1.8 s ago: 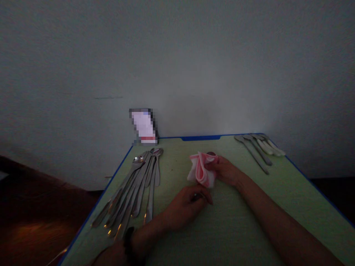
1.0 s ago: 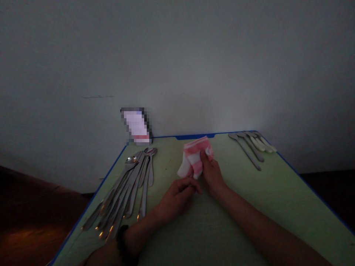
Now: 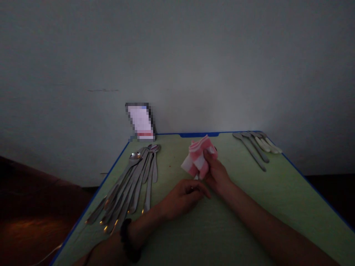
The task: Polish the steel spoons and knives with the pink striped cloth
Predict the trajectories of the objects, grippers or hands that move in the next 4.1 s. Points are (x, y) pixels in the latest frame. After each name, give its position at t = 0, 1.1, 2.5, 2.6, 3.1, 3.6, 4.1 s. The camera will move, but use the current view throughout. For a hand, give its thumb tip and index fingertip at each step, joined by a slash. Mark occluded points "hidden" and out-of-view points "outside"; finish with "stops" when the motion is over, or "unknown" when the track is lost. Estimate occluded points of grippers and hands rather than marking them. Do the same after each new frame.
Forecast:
pink and white striped cloth: (198, 157) (223, 180) (221, 196) (223, 193) (220, 187) (227, 192) (214, 192)
long steel spoon: (197, 176) (227, 167) (216, 180) (215, 176) (213, 174) (222, 179) (212, 179)
left hand: (204, 195)/(209, 198) (189, 171)/(193, 169) (199, 180)/(204, 184) (201, 183)/(202, 186) (202, 181)/(203, 193) (206, 193)/(206, 176) (202, 187)/(203, 172)
right hand: (205, 150)/(200, 150) (215, 169)/(225, 177) (210, 185)/(215, 187) (211, 184)/(216, 185) (211, 181)/(211, 181) (219, 181)/(226, 183) (208, 184)/(211, 185)

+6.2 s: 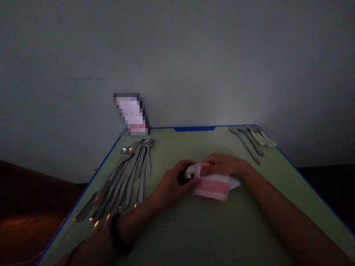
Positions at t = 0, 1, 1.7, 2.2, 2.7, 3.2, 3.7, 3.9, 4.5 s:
pink and white striped cloth: (213, 183) (212, 183) (213, 184) (214, 186) (215, 187) (228, 186) (226, 187) (223, 184) (227, 176)
left hand: (199, 180)/(196, 165) (198, 180)/(196, 165) (197, 177)/(195, 170) (199, 182)/(198, 176) (200, 185)/(195, 185) (197, 182)/(195, 188) (190, 176)/(191, 190) (190, 176)/(191, 189) (185, 169)/(187, 184)
right hand: (201, 175)/(203, 178) (201, 175)/(203, 177) (201, 175)/(205, 178) (202, 179)/(206, 180) (203, 181)/(206, 179) (218, 181)/(220, 182) (218, 175)/(220, 185) (216, 170)/(209, 174) (222, 160)/(209, 164)

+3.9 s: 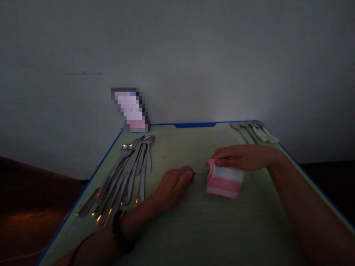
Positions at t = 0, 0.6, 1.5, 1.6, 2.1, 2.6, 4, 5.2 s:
pink and white striped cloth: (225, 180) (229, 172) (233, 177) (232, 180) (241, 181) (228, 186) (245, 181) (226, 188)
long steel spoon: (207, 173) (207, 165) (207, 164) (207, 165) (209, 167) (205, 172) (210, 172) (200, 174)
left hand: (191, 172)/(192, 185) (185, 165)/(188, 180) (184, 164)/(187, 177) (185, 164)/(187, 177) (186, 166)/(188, 180) (191, 174)/(189, 182) (197, 178)/(190, 189) (193, 176)/(188, 189)
right hand: (217, 166)/(210, 170) (223, 156)/(210, 160) (212, 163)/(219, 169) (211, 166)/(217, 169) (220, 166)/(231, 173) (211, 174)/(219, 179) (222, 169)/(233, 175) (203, 177)/(213, 181)

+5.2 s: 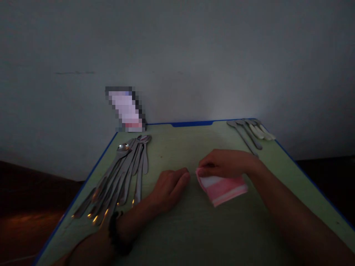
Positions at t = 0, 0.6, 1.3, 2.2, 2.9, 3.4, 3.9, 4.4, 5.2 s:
pink and white striped cloth: (222, 186) (240, 173) (213, 175) (197, 149) (197, 145) (193, 145) stops
long steel spoon: (196, 173) (199, 161) (170, 155) (184, 171) (191, 166) stops
left hand: (189, 175)/(184, 188) (182, 162)/(183, 160) (167, 152)/(175, 154) (191, 164)/(194, 174) (192, 171)/(196, 177) (190, 169)/(194, 174) stops
right hand: (199, 176)/(209, 179) (223, 161)/(227, 167) (197, 159)/(197, 166) (191, 153)/(190, 148) (199, 139)/(199, 143) (197, 143)/(196, 146) (206, 134)/(198, 140) (201, 142)/(199, 146) (199, 139)/(194, 142)

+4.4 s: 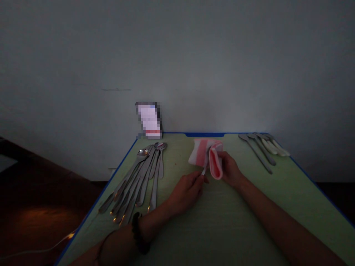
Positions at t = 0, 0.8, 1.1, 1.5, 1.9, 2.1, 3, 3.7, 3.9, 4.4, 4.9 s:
pink and white striped cloth: (207, 155) (207, 155) (213, 148) (211, 150) (217, 151) (217, 151) (218, 152) (212, 156) (211, 156) (209, 156) (215, 150)
long steel spoon: (204, 172) (204, 173) (207, 170) (204, 167) (205, 163) (205, 163) (207, 163) (204, 172) (206, 171) (205, 172) (208, 169)
left hand: (204, 176)/(207, 185) (206, 177)/(208, 185) (206, 178)/(210, 183) (202, 176)/(208, 173) (200, 173)/(205, 163) (201, 174)/(205, 161) (202, 176)/(205, 163) (204, 178)/(208, 168) (204, 178)/(209, 168) (205, 177)/(208, 178) (205, 176)/(209, 178)
right hand: (215, 153)/(212, 156) (213, 150)/(208, 152) (224, 142)/(217, 141) (224, 146)/(218, 144) (229, 145)/(225, 143) (229, 144)/(223, 142) (227, 145)/(219, 143) (217, 153)/(215, 148) unknown

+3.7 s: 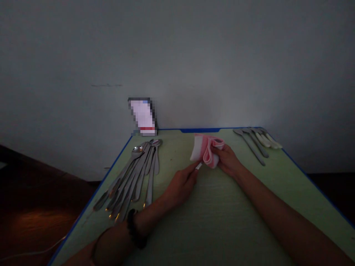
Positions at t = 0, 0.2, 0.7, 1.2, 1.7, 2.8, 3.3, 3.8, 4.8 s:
pink and white striped cloth: (206, 150) (205, 150) (203, 150) (209, 144) (206, 146) (250, 173) (239, 161) (225, 173) (225, 173)
long steel spoon: (199, 166) (200, 165) (199, 166) (203, 162) (208, 158) (218, 166) (204, 153) (206, 146) hidden
left hand: (198, 172)/(203, 162) (199, 171)/(204, 162) (199, 170)/(203, 172) (199, 169)/(203, 172) (199, 169)/(201, 177) (193, 167)/(195, 176) (180, 153)/(180, 160) (175, 135)/(171, 142) (224, 147)/(222, 148)

